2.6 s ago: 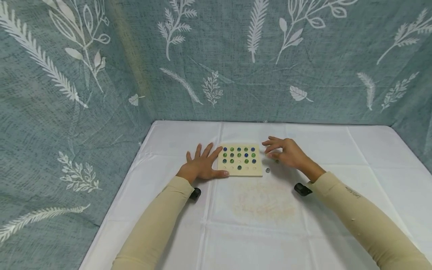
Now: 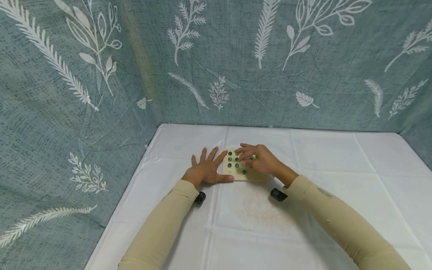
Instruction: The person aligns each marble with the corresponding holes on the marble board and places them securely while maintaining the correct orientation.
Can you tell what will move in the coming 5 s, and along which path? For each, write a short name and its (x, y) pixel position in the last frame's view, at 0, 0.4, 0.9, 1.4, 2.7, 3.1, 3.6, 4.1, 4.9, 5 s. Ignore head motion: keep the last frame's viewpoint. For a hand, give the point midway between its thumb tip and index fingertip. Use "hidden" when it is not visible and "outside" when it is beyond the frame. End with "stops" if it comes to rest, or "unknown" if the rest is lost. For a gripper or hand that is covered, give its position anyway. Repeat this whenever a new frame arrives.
green glass marble: (241, 163) (236, 165) (230, 166) (229, 168) (229, 172) stops
right hand: (231, 162) (226, 164) (223, 165) (221, 167) (238, 162) (256, 158) (269, 160) (273, 166) (266, 163) (266, 162)

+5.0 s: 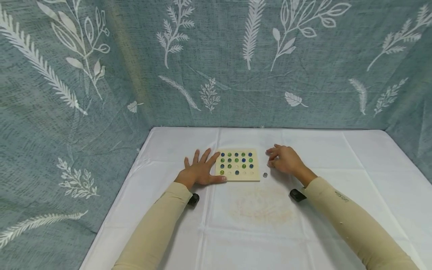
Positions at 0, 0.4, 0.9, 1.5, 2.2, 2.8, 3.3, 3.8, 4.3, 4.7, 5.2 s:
green glass marble: (270, 163) (267, 163) (264, 164) (259, 167) (253, 168) (252, 171) stops
right hand: (258, 161) (256, 160) (253, 162) (249, 166) (243, 168) (242, 169) (242, 170) (241, 172) (250, 167) (254, 174) (255, 173)

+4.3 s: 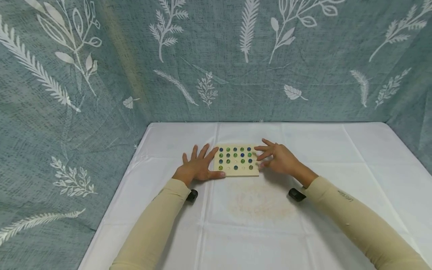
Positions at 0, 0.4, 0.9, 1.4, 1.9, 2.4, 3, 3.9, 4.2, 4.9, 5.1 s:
clear greenish glass marble: (264, 170) (263, 169) (262, 168) (259, 165) (254, 162) (249, 162) (243, 161) (233, 163) (229, 166) stops
right hand: (249, 163) (253, 170) (253, 169) (250, 165) (244, 162) (239, 161) (233, 161) (223, 163) (219, 165) (217, 167) (217, 168)

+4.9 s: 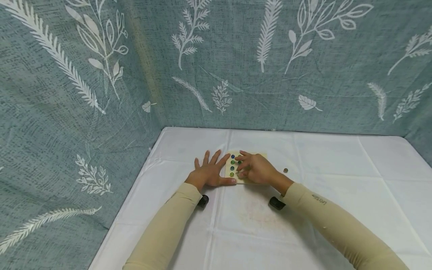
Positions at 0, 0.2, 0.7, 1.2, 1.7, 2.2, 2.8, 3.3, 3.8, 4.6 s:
dark greenish glass marble: (286, 170) (286, 170) (286, 170) (286, 170) (286, 170) (286, 169) (283, 163) (275, 161) (270, 163) (262, 166)
right hand: (229, 173) (229, 174) (235, 167) (264, 161) (274, 165) (274, 168) (271, 161) (263, 160) (259, 161) (252, 164)

